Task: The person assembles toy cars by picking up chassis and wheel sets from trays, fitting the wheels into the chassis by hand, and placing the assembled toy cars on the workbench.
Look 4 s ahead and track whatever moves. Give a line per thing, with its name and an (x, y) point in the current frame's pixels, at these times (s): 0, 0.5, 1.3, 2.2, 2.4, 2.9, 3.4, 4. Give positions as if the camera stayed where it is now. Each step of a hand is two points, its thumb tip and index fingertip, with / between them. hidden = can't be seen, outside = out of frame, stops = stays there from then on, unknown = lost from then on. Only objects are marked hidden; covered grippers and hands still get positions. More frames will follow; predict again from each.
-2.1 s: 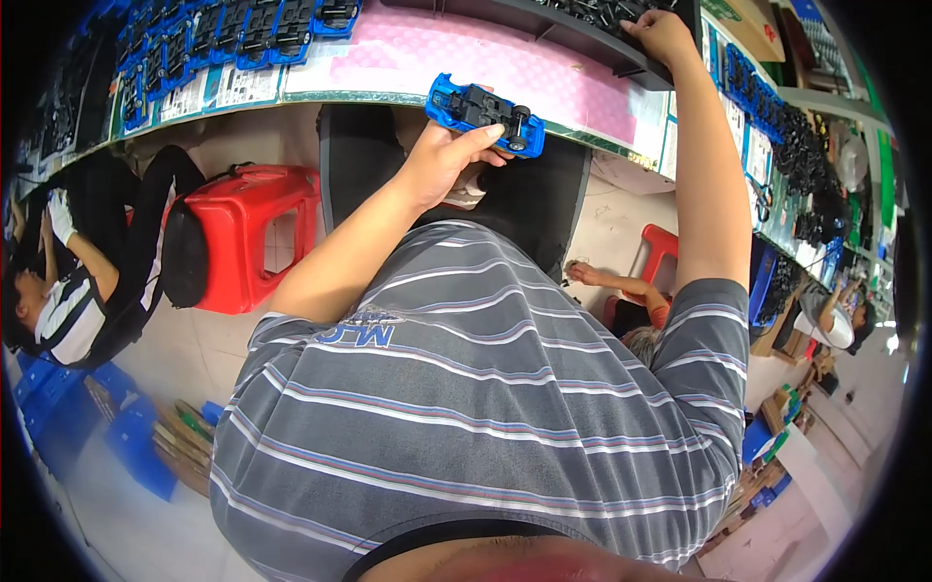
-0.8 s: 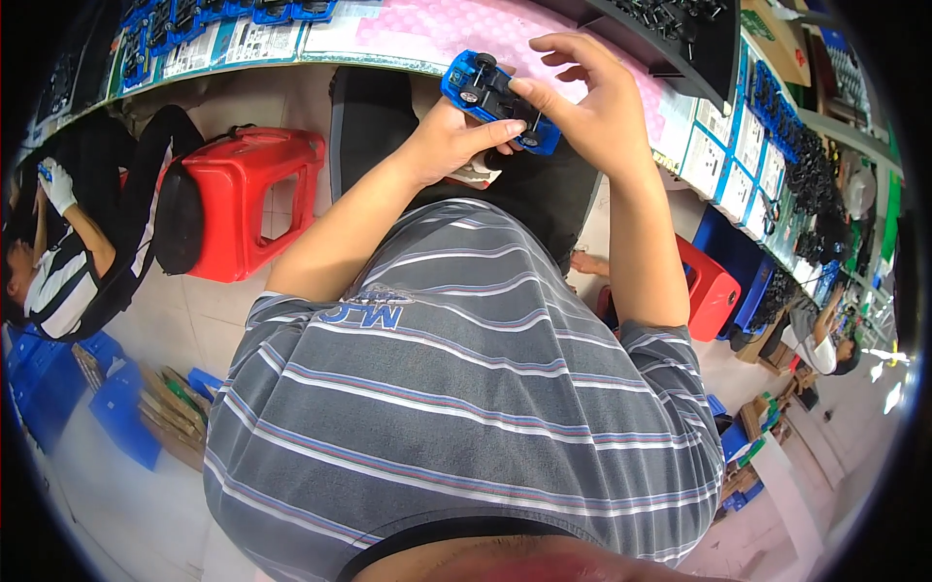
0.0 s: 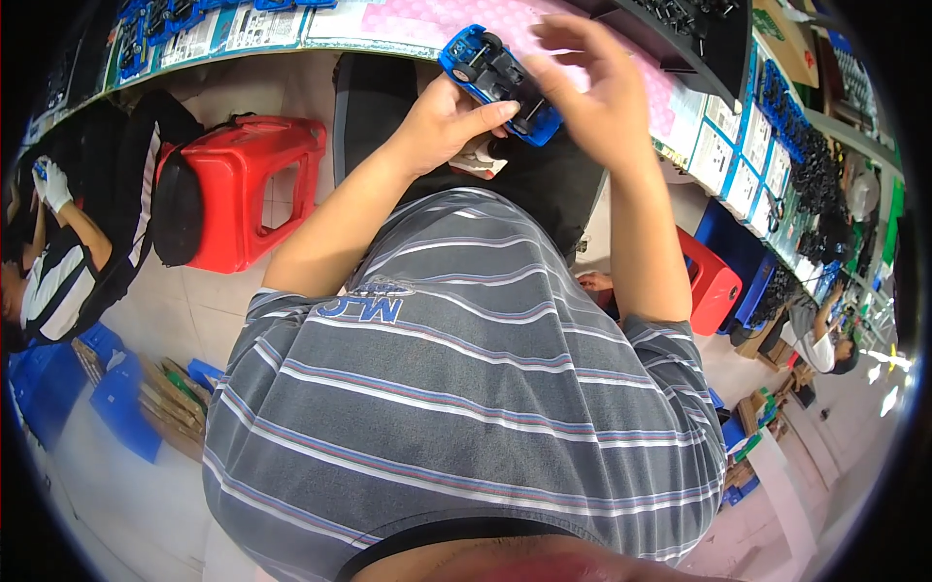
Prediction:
blue toy car chassis: (501, 84) (454, 66) (373, 60) (109, 56) (122, 42) (140, 25) (140, 25) hidden
black wheel set on axle: (476, 57) (426, 39) (352, 41) hidden hidden hidden hidden hidden
left hand: (512, 106)/(511, 79) (462, 81)/(461, 53) (400, 63)/(390, 42) (128, 51)/(124, 54) (138, 30)/(133, 36) (130, 60)/(135, 58) (169, 73)/(161, 76) (158, 38)/(149, 27)
right hand: (533, 63)/(549, 24) (607, 49)/(610, 48) (608, 53)/(612, 52) (610, 54)/(611, 55) (610, 58)/(612, 57) (599, 61)/(604, 56) (610, 60)/(612, 53) (610, 57)/(613, 56)

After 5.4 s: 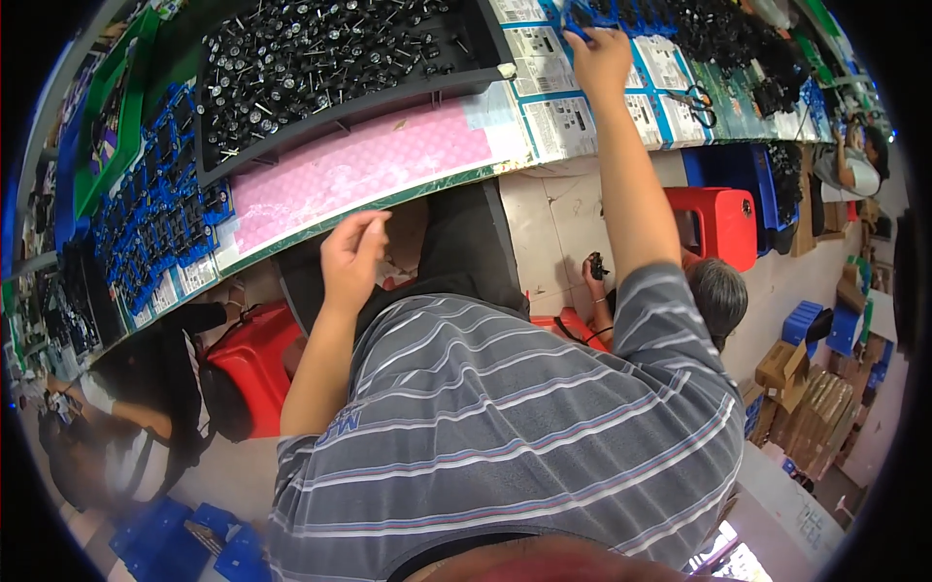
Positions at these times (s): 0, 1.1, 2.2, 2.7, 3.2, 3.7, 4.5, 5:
blue toy car chassis: (578, 20) (329, 222) (330, 224) (337, 218) (314, 238) (231, 287) (184, 300) (137, 306)
black wheel set on axle: hidden (411, 23) (359, 219) (365, 215) (357, 230) (250, 292) (199, 299) hidden
black wheel set on axle: hidden hidden hidden (365, 109) (309, 231) (211, 284) hidden hidden
left hand: (380, 223)/(389, 216) (332, 222)/(348, 208) (332, 225)/(340, 200) (342, 223)/(354, 208) (346, 237)/(352, 225) (217, 293)/(218, 274) (173, 307)/(170, 293) (131, 307)/(133, 304)
right hand: (571, 38)/(589, 34) (414, 37)/(420, 31) (471, 30)/(468, 25) (372, 118)/(363, 100) (311, 235)/(284, 192) (412, 126)/(414, 116) (410, 124)/(416, 117) (420, 127)/(424, 120)

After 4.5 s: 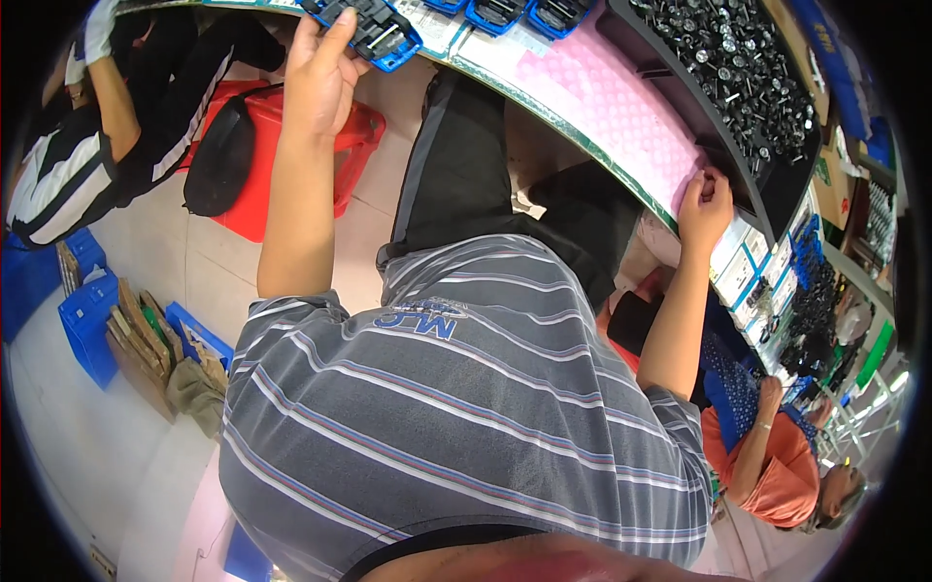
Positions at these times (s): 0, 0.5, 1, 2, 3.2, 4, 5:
blue toy car chassis: (364, 22) outside hidden hidden hidden hidden hidden
blue toy car chassis: hidden hidden hidden (798, 257) (666, 169) (657, 167) (661, 186)
black wheel set on axle: hidden hidden hidden hidden (741, 207) (675, 193) (670, 209)
left hand: (342, 13)/outside outside outside (576, 157)/(562, 169) (671, 176)/(672, 178) (662, 174)/(668, 175) (654, 200)/(651, 201)
right hand: (702, 173)/(706, 172) (700, 179)/(704, 177) (687, 176)/(695, 172) (791, 258)/(794, 263) (728, 221)/(742, 211) (776, 167)/(787, 156) (664, 204)/(693, 172)

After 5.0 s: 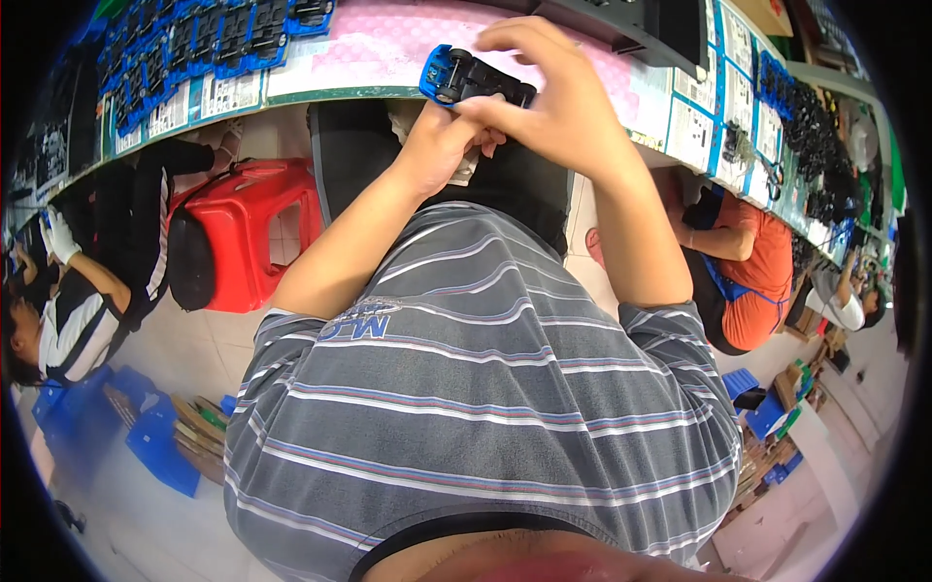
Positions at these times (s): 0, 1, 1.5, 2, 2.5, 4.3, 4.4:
blue toy car chassis: (481, 83) (331, 97) (291, 98) (297, 104) (324, 105) (321, 97) (326, 93)
black wheel set on axle: (521, 99) (368, 93) (328, 93) (335, 103) (364, 108) (384, 70) (392, 63)
black wheel set on axle: (453, 76) (293, 96) (254, 103) (261, 102) (295, 101) (288, 92) (292, 87)
left hand: (492, 101)/(499, 104) (325, 98)/(338, 77) (284, 110)/(292, 81) (294, 112)/(297, 88) (335, 117)/(327, 90) (332, 102)/(327, 82) (337, 99)/(332, 79)
right hand: (484, 98)/(490, 47) (532, 55)/(537, 50) (521, 56)/(525, 50) (395, 134)/(398, 107) (372, 141)/(379, 125) (394, 97)/(393, 76) (401, 90)/(400, 71)

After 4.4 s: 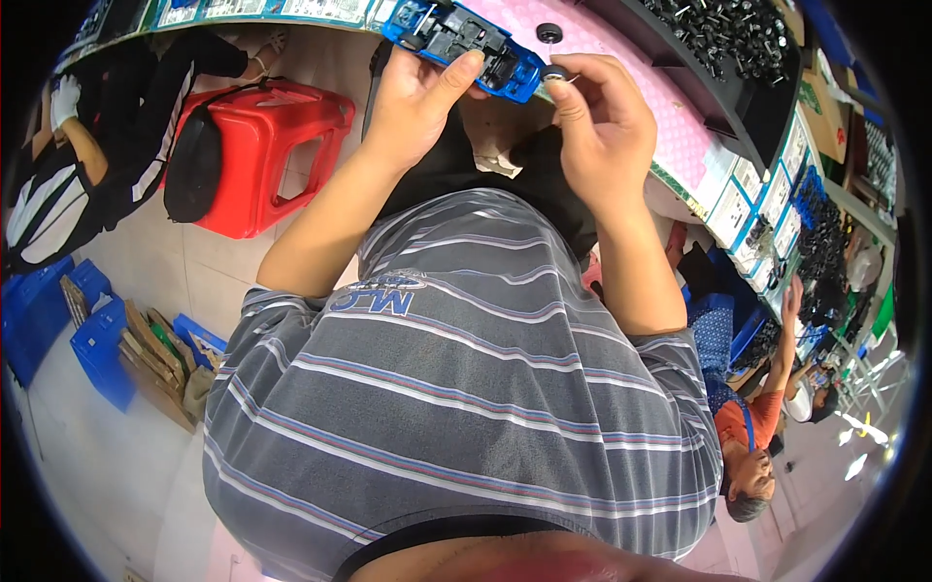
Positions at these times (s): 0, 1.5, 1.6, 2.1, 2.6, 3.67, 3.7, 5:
blue toy car chassis: (466, 47) (542, 53) (542, 53) (542, 53) (542, 53) (516, 50) (516, 53) outside
black wheel set on axle: (552, 54) (584, 124) (583, 130) (579, 127) (551, 104) (548, 76) (547, 78) hidden
left hand: (476, 58)/(470, 34) (571, 126)/(581, 120) (573, 131)/(584, 119) (566, 144)/(576, 128) (537, 112)/(546, 106) (512, 63)/(503, 37) (513, 65)/(503, 37) outside
right hand: (548, 83)/(556, 65) (580, 141)/(586, 124) (580, 145)/(588, 126) (567, 154)/(584, 132) (548, 120)/(568, 89) (531, 96)/(562, 51) (530, 98)/(562, 52) (596, 58)/(603, 48)

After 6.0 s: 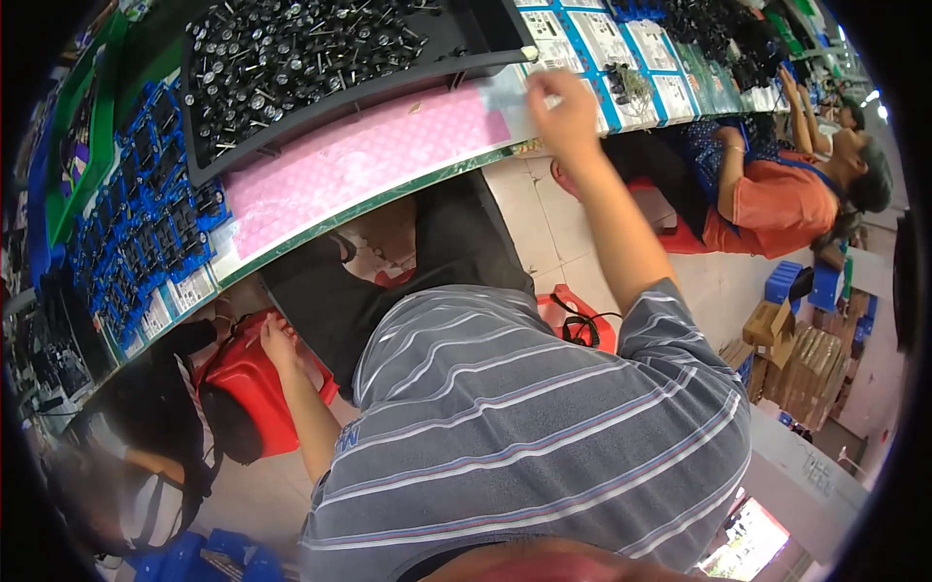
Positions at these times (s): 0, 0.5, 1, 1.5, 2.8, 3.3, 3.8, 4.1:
blue toy car chassis: (629, 9) (628, 7) (408, 191) (327, 266) (292, 262) (284, 279) (285, 286) (281, 293)
black wheel set on axle: hidden hidden hidden hidden (328, 190) (308, 199) (317, 182) (329, 248)
left hand: (269, 312)/(277, 311) (309, 260)/(320, 262) (392, 193)/(410, 159) (337, 241)/(348, 217) (321, 233)/(329, 222) (307, 261)/(308, 240) stops
right hand: (532, 88)/(535, 79) (616, 13)/(630, 14) (486, 180)/(500, 161) (444, 33)/(437, 23) (369, 111)/(358, 85) (326, 202)/(306, 175) (321, 189)/(307, 166) (339, 267)/(310, 219)

